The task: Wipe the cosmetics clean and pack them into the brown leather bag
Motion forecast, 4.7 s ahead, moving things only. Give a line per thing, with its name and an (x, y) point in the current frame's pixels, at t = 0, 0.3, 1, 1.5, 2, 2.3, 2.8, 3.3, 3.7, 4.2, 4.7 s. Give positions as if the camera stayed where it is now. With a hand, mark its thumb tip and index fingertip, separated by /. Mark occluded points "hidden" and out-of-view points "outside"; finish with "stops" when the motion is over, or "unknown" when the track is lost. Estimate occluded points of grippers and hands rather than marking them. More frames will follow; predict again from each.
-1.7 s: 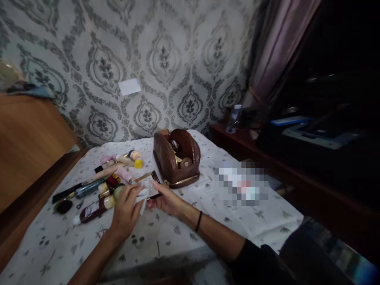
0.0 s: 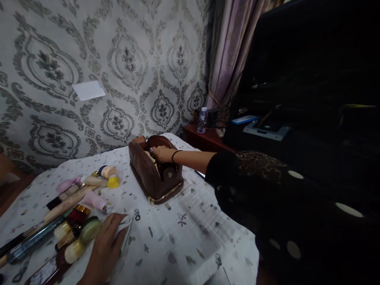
white wipe: (125, 227) (124, 228) (125, 222) (122, 224) (121, 223) (103, 217) (50, 206) (49, 203) (47, 201) (82, 240) (93, 235)
foundation bottle with black cap: (61, 198) (61, 198) (61, 198) (61, 198) (61, 198) (61, 198) hidden hidden hidden (104, 219) (114, 226)
left hand: (125, 227)/(127, 217) (125, 227)/(127, 218) (125, 226)/(128, 218) (124, 225)/(129, 218) (121, 224)/(126, 217) (102, 223)/(109, 210) (52, 203)/(54, 200) unknown
right hand: (157, 157)/(155, 153) (157, 158)/(155, 154) (165, 176)/(170, 177) (177, 187)/(169, 181) (130, 213)/(122, 212) (109, 212)/(107, 210) (116, 223)/(108, 225) (116, 223)/(109, 225) (116, 222)/(109, 224) (102, 237)/(101, 219) (102, 245)/(99, 236)

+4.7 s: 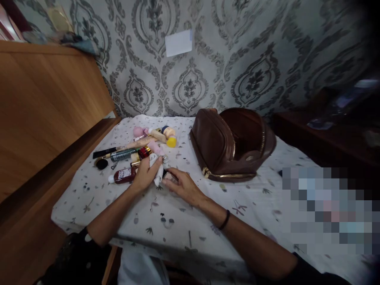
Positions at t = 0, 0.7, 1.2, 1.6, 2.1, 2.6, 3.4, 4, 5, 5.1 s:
white wipe: (157, 169) (162, 174) (160, 173) (157, 173) (158, 172) (159, 174) (159, 167) (167, 172) (183, 178) (178, 181)
foundation bottle with black cap: (167, 174) (174, 171) (170, 171) (167, 170) (167, 169) (167, 169) (174, 175) (174, 175) (179, 162) (176, 164)
left hand: (163, 157)/(157, 168) (166, 163)/(167, 162) (158, 159)/(163, 158) (158, 158)/(167, 158) (164, 162)/(163, 162) (164, 163)/(162, 161) (157, 155)/(153, 154) (167, 164)/(169, 150) (182, 183)/(188, 177) (178, 178)/(183, 172)
right hand: (162, 180)/(159, 173) (171, 164)/(167, 161) (161, 179)/(161, 164) (163, 181)/(166, 162) (164, 179)/(159, 161) (164, 179)/(159, 160) (172, 164)/(170, 168) (172, 165)/(169, 166) (181, 154)/(179, 163) (179, 157)/(177, 164)

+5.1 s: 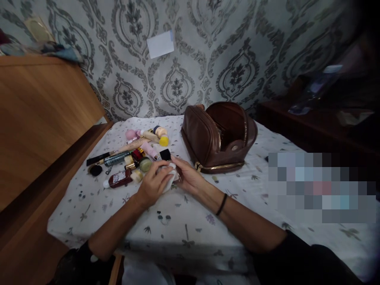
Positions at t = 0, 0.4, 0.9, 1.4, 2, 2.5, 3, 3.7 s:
white wipe: (170, 177) (154, 169) (177, 186) (158, 170) (178, 184) (159, 171) (175, 185) (164, 180)
foundation bottle with black cap: (169, 162) (168, 175) (169, 174) (170, 173) (175, 161) (171, 172) (178, 161) (171, 169)
left hand: (170, 175)/(174, 169) (154, 159)/(155, 155) (178, 181)/(180, 177) (158, 160)/(157, 159) (179, 184)/(183, 178) (160, 163)/(160, 160) (178, 182)/(178, 174) (165, 167)/(159, 161)
right hand: (169, 155)/(169, 161) (163, 162)/(163, 167) unknown

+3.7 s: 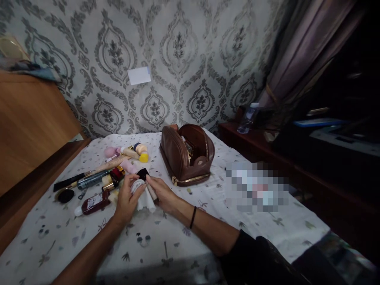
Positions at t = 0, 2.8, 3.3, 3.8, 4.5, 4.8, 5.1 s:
white wipe: (143, 197) (158, 207) hidden hidden hidden hidden hidden
pink tube with silver cap: (130, 167) (130, 167) (130, 167) (130, 167) (130, 167) (133, 168) (135, 172)
left hand: (144, 183)/(139, 178) (163, 220)/(161, 191) (150, 208)/(153, 207) (120, 187)/(124, 185) (75, 171)/(75, 173) (82, 164)/(84, 163) (128, 148)/(126, 153)
right hand: (146, 175)/(141, 181) (174, 156)/(171, 156) unknown

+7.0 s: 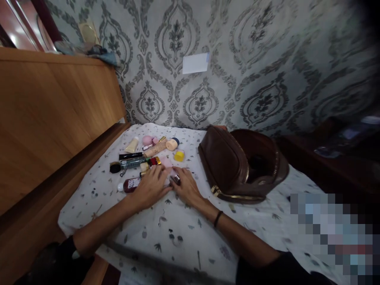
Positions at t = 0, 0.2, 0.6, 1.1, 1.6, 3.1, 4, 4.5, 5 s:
white wipe: hidden hidden hidden hidden hidden hidden (177, 184) (187, 187) (189, 190)
dark red bottle with white cap: (131, 184) (131, 184) (131, 184) (131, 184) (134, 185) (185, 187) (191, 194) stops
pink tube with silver cap: (170, 170) (176, 172) (180, 179) (177, 173) (170, 161) stops
left hand: (170, 185)/(171, 169) (157, 185)/(171, 176) (164, 175)/(173, 166) (174, 203)/(178, 203) (139, 189)/(136, 176) (181, 177)/(184, 181) (179, 181)/(181, 170) (184, 189)/(188, 187) (176, 180)/(179, 181)
right hand: (173, 178)/(172, 168) (182, 182)/(178, 173) (187, 192)/(184, 180) (183, 187)/(184, 175) (182, 188)/(178, 183) (198, 275)/(189, 252) (192, 199)/(195, 195) (194, 199)/(199, 196) (201, 196)/(202, 189)

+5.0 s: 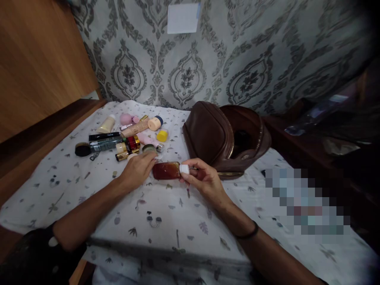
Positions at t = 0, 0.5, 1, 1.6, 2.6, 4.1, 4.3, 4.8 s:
white wipe: (169, 169) (171, 173) (152, 172) (178, 178) (154, 170) (154, 171) (158, 170) (173, 173)
dark red bottle with white cap: (169, 170) (173, 177) (168, 175) hidden (175, 183) (175, 174) (176, 173) (183, 176)
left hand: (155, 159)/(159, 160) (166, 174)/(180, 163) (149, 173)/(156, 165) (176, 182)/(182, 164) (155, 173)/(162, 164) (158, 174)/(153, 174) (160, 172)/(156, 173) (173, 176)/(172, 173)
right hand: (181, 174)/(183, 167) (179, 178)/(181, 171) (181, 174)/(178, 167) (183, 168)/(192, 177) (184, 167)/(189, 176) (185, 168)/(185, 171) (186, 167)/(186, 173) (183, 168)/(184, 174)

